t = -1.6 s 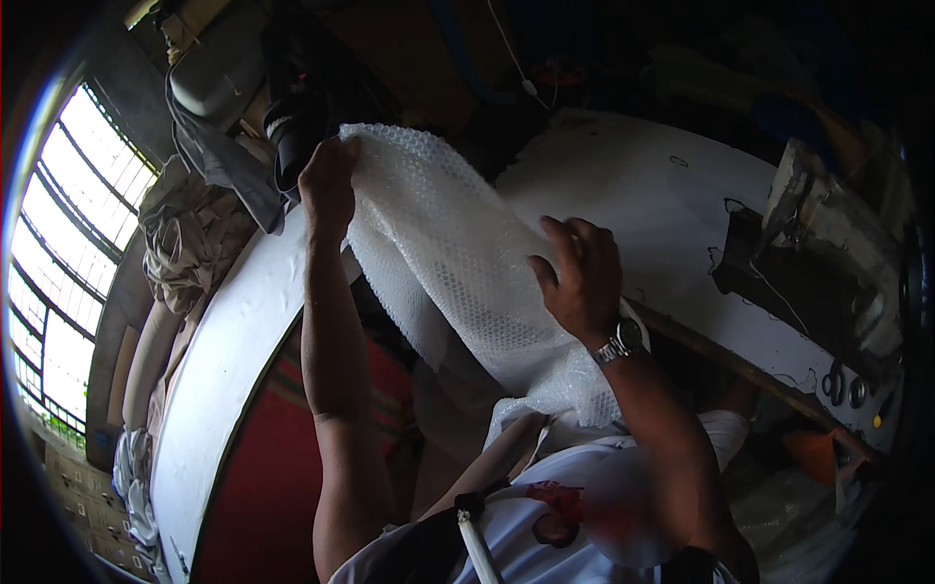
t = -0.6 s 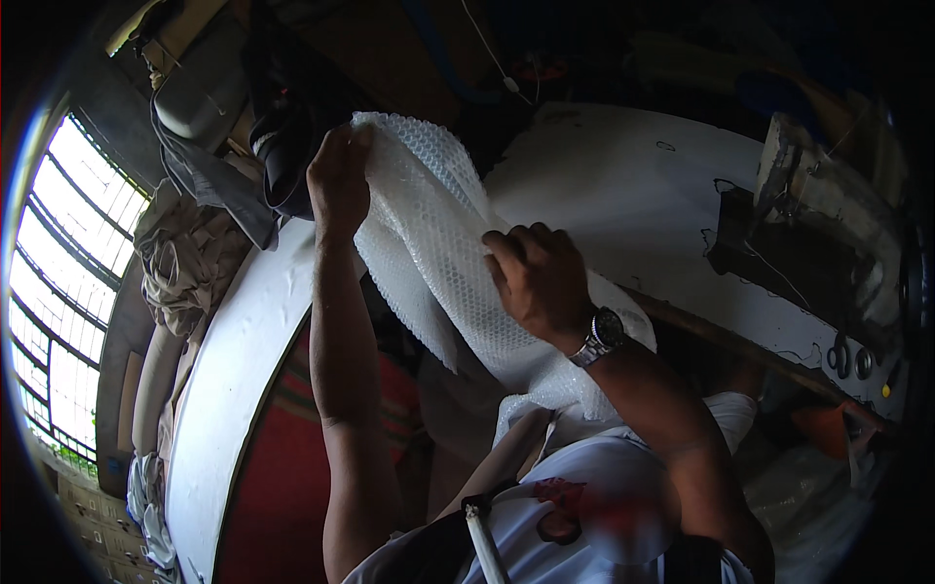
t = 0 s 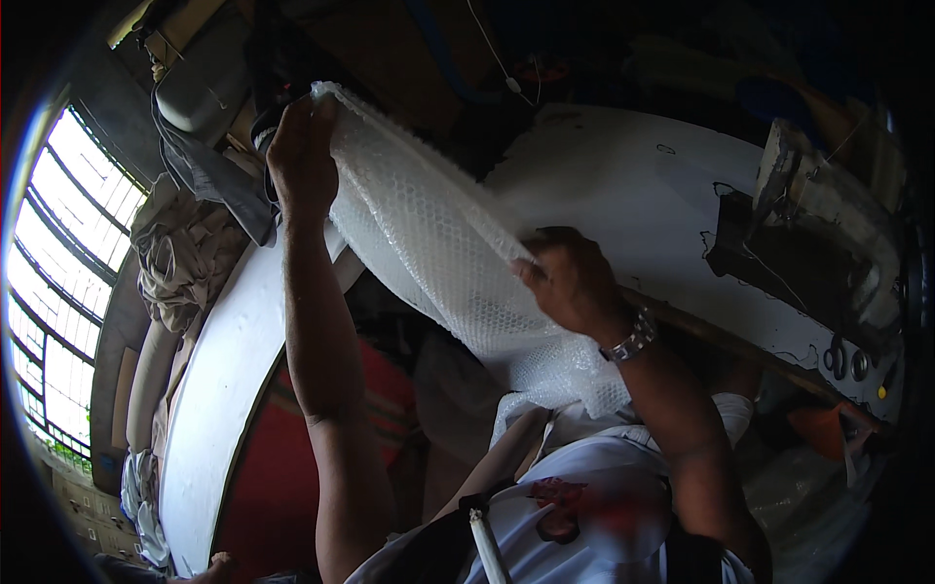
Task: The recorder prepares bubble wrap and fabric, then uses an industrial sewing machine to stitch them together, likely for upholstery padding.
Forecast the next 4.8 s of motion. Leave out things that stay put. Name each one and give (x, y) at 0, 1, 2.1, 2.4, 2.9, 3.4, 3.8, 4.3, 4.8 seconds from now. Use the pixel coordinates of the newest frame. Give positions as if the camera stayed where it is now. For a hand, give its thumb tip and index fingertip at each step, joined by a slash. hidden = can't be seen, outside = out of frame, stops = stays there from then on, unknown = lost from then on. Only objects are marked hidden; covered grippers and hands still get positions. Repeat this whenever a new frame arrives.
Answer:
bubble wrap sheet: (446, 255) (640, 164) (667, 302) (658, 303) (641, 295) (638, 297) (633, 294) (650, 293) (661, 278)
left hand: (327, 103)/(327, 94) (650, 6)/outside (741, 255)/(736, 238) (733, 255)/(729, 244) (739, 251)/(736, 239) (741, 251)/(739, 240) (741, 253)/(744, 245) (740, 248)/(742, 241) (722, 244)/(747, 245)
right hand: (517, 268)/(520, 248) (636, 270)/(655, 272) (863, 373)/(868, 366) (854, 363)/(862, 352) (819, 320)/(825, 300) (773, 269)/(774, 262) (779, 249)/(785, 254) (772, 279)/(771, 255) (755, 273)/(760, 257)

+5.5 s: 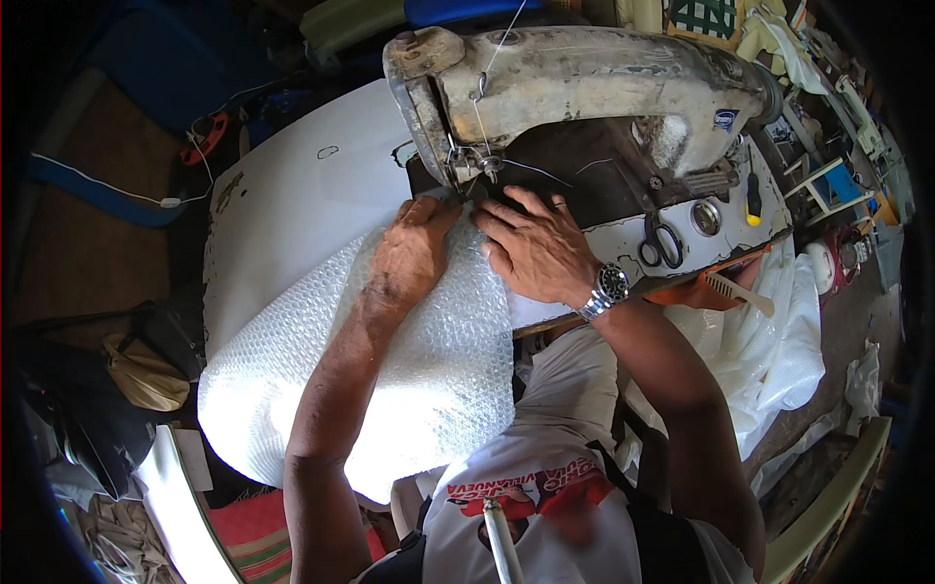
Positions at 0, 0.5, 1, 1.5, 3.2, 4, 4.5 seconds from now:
bubble wrap sheet: (380, 358) (375, 356) (359, 352) (369, 342) (370, 317) (345, 349) (274, 367)
left hand: (437, 232)/(457, 206) (434, 232)/(456, 202) (428, 218)/(449, 192) (421, 213)/(408, 190) (353, 402)/(320, 395) (300, 461)/(285, 450) (110, 339)/(110, 337)
right hand: (492, 248)/(484, 215) (494, 245)/(483, 211) (493, 234)/(482, 205) (491, 232)/(476, 202) (488, 233)/(472, 200) (491, 223)/(469, 191) (485, 222)/(465, 190)

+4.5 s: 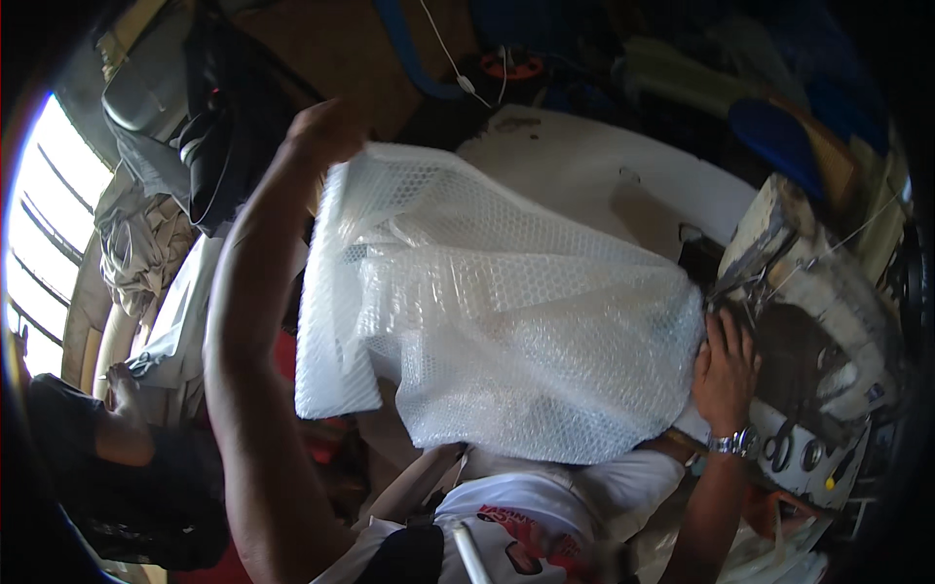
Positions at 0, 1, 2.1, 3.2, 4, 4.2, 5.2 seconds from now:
bubble wrap sheet: (497, 307) (583, 303) (575, 322) (595, 333) (598, 349) (599, 342) (595, 339)
lit cigarette: (470, 555) (470, 555) (614, 534) (583, 548) (627, 532) stops
left hand: (349, 141)/(347, 138) (525, 378)/(524, 381) (623, 499)/(742, 431) (651, 567)/(682, 558) (694, 356)/(710, 323) (681, 353)/(701, 321) (687, 346)/(701, 313)
right hand: (708, 350)/(713, 317) (706, 348)/(712, 316) (706, 353)/(713, 324) (706, 358)/(715, 329) (708, 363)/(720, 336) (709, 362)/(717, 335) (704, 358)/(715, 330)

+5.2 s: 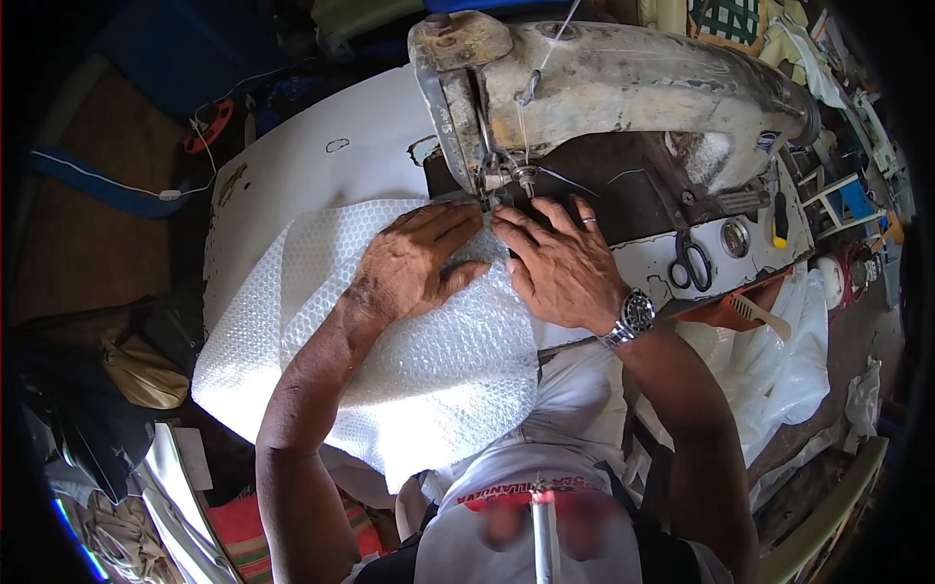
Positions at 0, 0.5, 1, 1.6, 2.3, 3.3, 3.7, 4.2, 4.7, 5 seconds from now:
bubble wrap sheet: (380, 350) (381, 362) (388, 363) (378, 385) (366, 366) (381, 428) (380, 446) (403, 430) (391, 397) (405, 396)
left hand: (484, 269)/(474, 221) (475, 254)/(460, 197) (363, 260)/(333, 230) (214, 242)/(223, 201) (296, 351)/(271, 323) (484, 482)/(471, 450) (439, 488)/(423, 475) (528, 484)/(526, 486) (507, 478)/(508, 472) (509, 461)/(507, 455)
right hand: (516, 262)/(507, 222) (545, 248)/(542, 216) (521, 423)/(542, 422) (449, 547)/(448, 520) (453, 377)/(452, 362) (493, 520)/(511, 488) (502, 518)/(517, 489) (509, 512)/(528, 490) (506, 505)/(524, 487) (580, 474)/(583, 453)

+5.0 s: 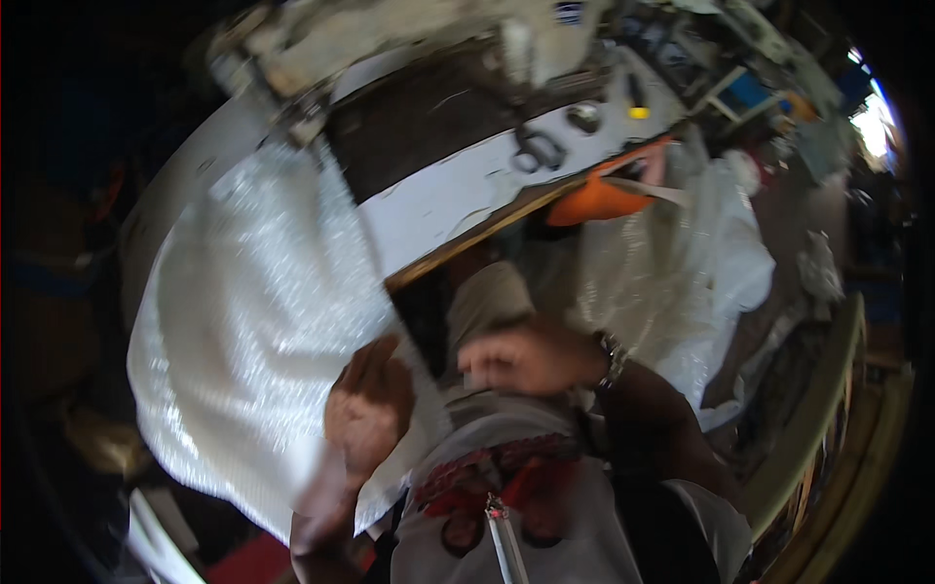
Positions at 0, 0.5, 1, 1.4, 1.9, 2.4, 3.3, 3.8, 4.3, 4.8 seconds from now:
bubble wrap sheet: (270, 328) (255, 325) (246, 319) (248, 311) (259, 307) (257, 322) (269, 317) (256, 316) stops
left hand: (402, 380)/(395, 372) (389, 370)/(385, 360) (393, 376)/(384, 365) (389, 377)/(382, 360) (381, 396)/(359, 393) (362, 349)/(361, 329) (304, 147)/(311, 123) (294, 145)/(296, 121) (295, 140)/(298, 118) (286, 134)/(290, 112)
right hand: (484, 371)/(482, 350) (570, 136)/(577, 110) (340, 196)/(328, 165) (385, 268)/(358, 253) (396, 272)/(362, 267) (388, 290)/(361, 275) (385, 279)/(365, 275) (370, 273)/(355, 269) (371, 263)/(347, 260) (361, 242)/(336, 241)

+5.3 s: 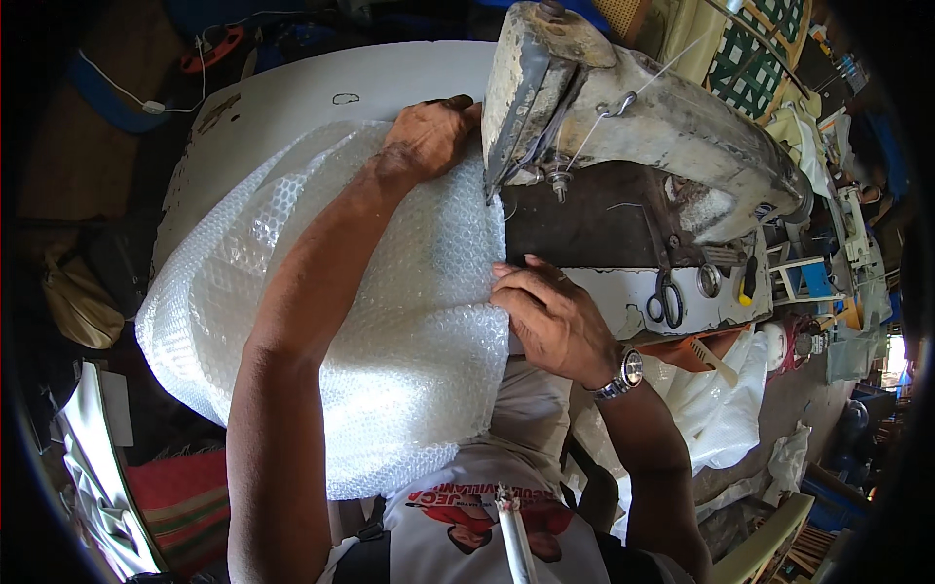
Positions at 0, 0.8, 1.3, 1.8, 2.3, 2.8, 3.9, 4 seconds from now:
bubble wrap sheet: (351, 314) (349, 305) (340, 300) (354, 298) (352, 298) (358, 300) (349, 280) (348, 279)
left hand: (461, 130)/(478, 117) (475, 137)/(482, 110) (481, 161)/(486, 130) (481, 174)/(482, 138) (482, 168)/(484, 146) (469, 148)/(480, 132) (463, 136)/(476, 118) (463, 134)/(476, 116)
right hand: (511, 311)/(499, 300) (503, 299)/(501, 283) (498, 302)/(493, 280) (502, 314)/(490, 293) (495, 315)/(490, 291) (494, 296)/(491, 274) (499, 278)/(498, 257) (500, 277)/(498, 256)

